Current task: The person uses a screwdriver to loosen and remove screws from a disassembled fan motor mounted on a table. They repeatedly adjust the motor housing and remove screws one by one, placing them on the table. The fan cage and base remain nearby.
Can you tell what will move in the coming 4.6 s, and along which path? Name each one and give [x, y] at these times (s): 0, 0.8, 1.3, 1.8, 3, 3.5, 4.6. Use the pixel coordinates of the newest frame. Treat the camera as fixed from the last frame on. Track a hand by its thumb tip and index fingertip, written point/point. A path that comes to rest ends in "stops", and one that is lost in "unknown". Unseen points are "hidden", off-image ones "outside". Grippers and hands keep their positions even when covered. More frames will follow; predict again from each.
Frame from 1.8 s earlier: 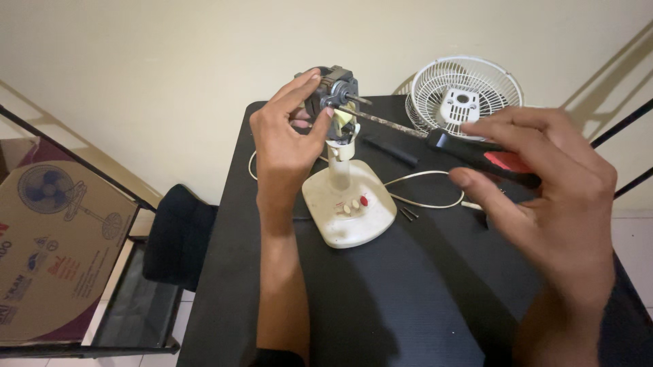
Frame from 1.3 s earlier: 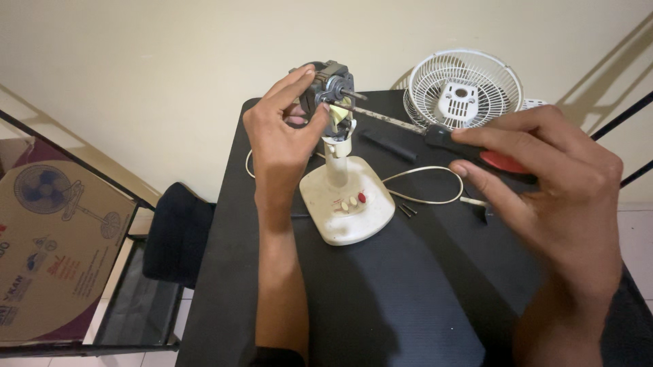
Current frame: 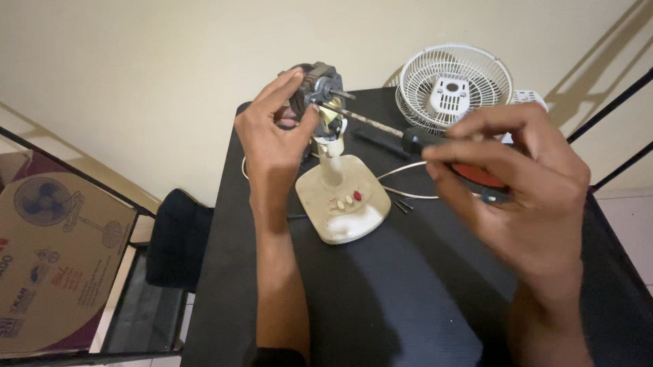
black and red screwdriver: [413, 140] [422, 136] [410, 142] [417, 144] [422, 138] [429, 128] [429, 126]
right hand: [430, 162]/[435, 143] [435, 165]/[449, 125] [432, 174]/[432, 140] [453, 153]/[447, 136] [475, 135]/[462, 139] [479, 125]/[478, 109] [455, 145]/[465, 115]

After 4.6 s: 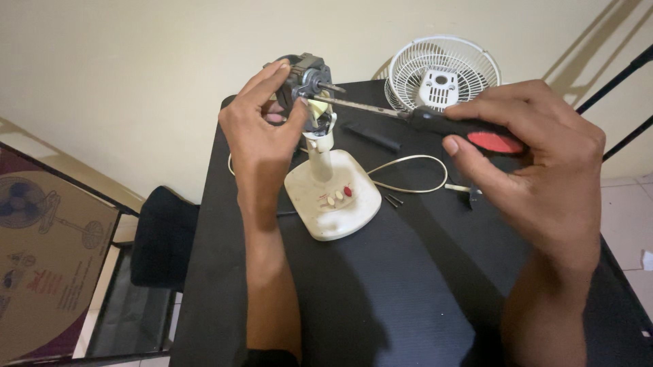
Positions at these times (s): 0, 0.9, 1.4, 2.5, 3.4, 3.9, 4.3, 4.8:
right hand: [445, 138]/[455, 106] [440, 150]/[456, 114] [444, 150]/[454, 117] [453, 125]/[449, 117] [446, 131]/[448, 116] [448, 132]/[450, 115] [439, 147]/[456, 106] [443, 144]/[450, 108]

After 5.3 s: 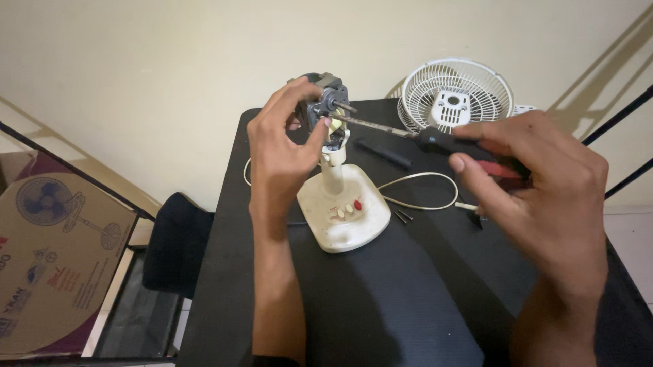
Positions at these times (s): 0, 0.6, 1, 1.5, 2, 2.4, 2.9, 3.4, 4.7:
left hand: [323, 122]/[318, 92] [322, 121]/[321, 105] [311, 115]/[322, 101] [314, 114]/[325, 101] [320, 119]/[322, 104] stops
right hand: [458, 158]/[466, 130] [462, 172]/[485, 117] [446, 170]/[499, 114] [447, 165]/[464, 138] [449, 153]/[482, 123] [463, 150]/[487, 129] [466, 134]/[491, 115] [450, 162]/[491, 131] [463, 159]/[487, 123]

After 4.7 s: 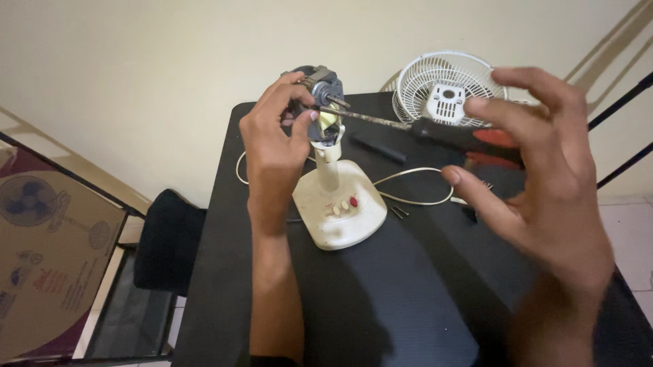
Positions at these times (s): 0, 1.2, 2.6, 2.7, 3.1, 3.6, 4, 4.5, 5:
black and red screwdriver: [422, 129] [425, 134] [427, 137] [429, 133] [428, 136] [431, 134] [431, 131] [430, 145] [430, 143]
left hand: [310, 112]/[308, 99] [310, 113]/[313, 98] [310, 113]/[317, 95] stops
right hand: [457, 152]/[480, 114] [449, 156]/[465, 116] [472, 144]/[466, 126] [470, 144]/[476, 120] [474, 149]/[466, 121] [472, 145]/[465, 120] [457, 162]/[466, 129] [452, 176]/[454, 136] [444, 174]/[460, 132]

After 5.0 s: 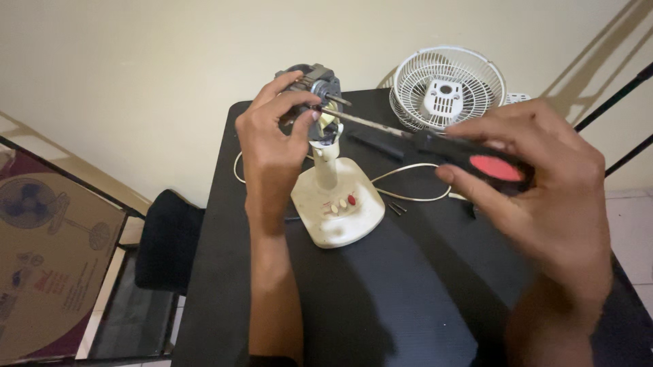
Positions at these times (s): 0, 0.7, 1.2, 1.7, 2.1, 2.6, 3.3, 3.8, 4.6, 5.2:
black and red screwdriver: [424, 141] [427, 134] [428, 129] [429, 129] [427, 132] [424, 143] [424, 140] [429, 134] [440, 133] [438, 137]
left hand: [312, 113]/[317, 94] [309, 114]/[313, 96] [308, 112]/[315, 94] [310, 113]/[315, 94] [311, 113]/[315, 94] [310, 115]/[314, 96] [310, 116]/[314, 95] [303, 113]/[313, 98] [297, 116]/[313, 91] [305, 116]/[312, 103]
right hand: [439, 172]/[454, 129] [452, 160]/[468, 120] [466, 150]/[488, 133] [473, 138]/[478, 118] [490, 124]/[470, 112] [446, 165]/[451, 114] [458, 157]/[457, 122] [455, 160]/[464, 125] [470, 157]/[480, 121] [469, 158]/[477, 123]

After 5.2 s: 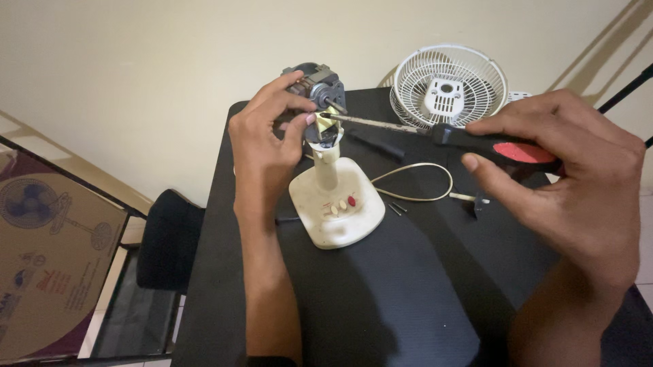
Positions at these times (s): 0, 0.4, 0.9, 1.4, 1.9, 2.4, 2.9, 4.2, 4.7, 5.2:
black and red screwdriver: [441, 135] [443, 135] [446, 143] [447, 145] [445, 147] [445, 146] [444, 149] [370, 117] [341, 113] [339, 116]
grey fan motor: [320, 97] [321, 95] [315, 95] [314, 94] [316, 94] [314, 92] [315, 94] [306, 99] stops
left hand: [305, 113]/[312, 101] [315, 114]/[305, 90] [304, 113]/[301, 108] [308, 110]/[296, 95] [302, 110]/[307, 95] [306, 113]/[300, 90] [295, 106]/[304, 96] [290, 111]/[297, 78] stops
right hand: [472, 156]/[480, 121] [472, 156]/[485, 121] [472, 159]/[491, 125] [469, 161]/[489, 128] [465, 162]/[486, 130] [466, 161]/[485, 129] [463, 162]/[482, 129] [339, 114]/[341, 117] [311, 105]/[321, 121] [310, 114]/[320, 109]

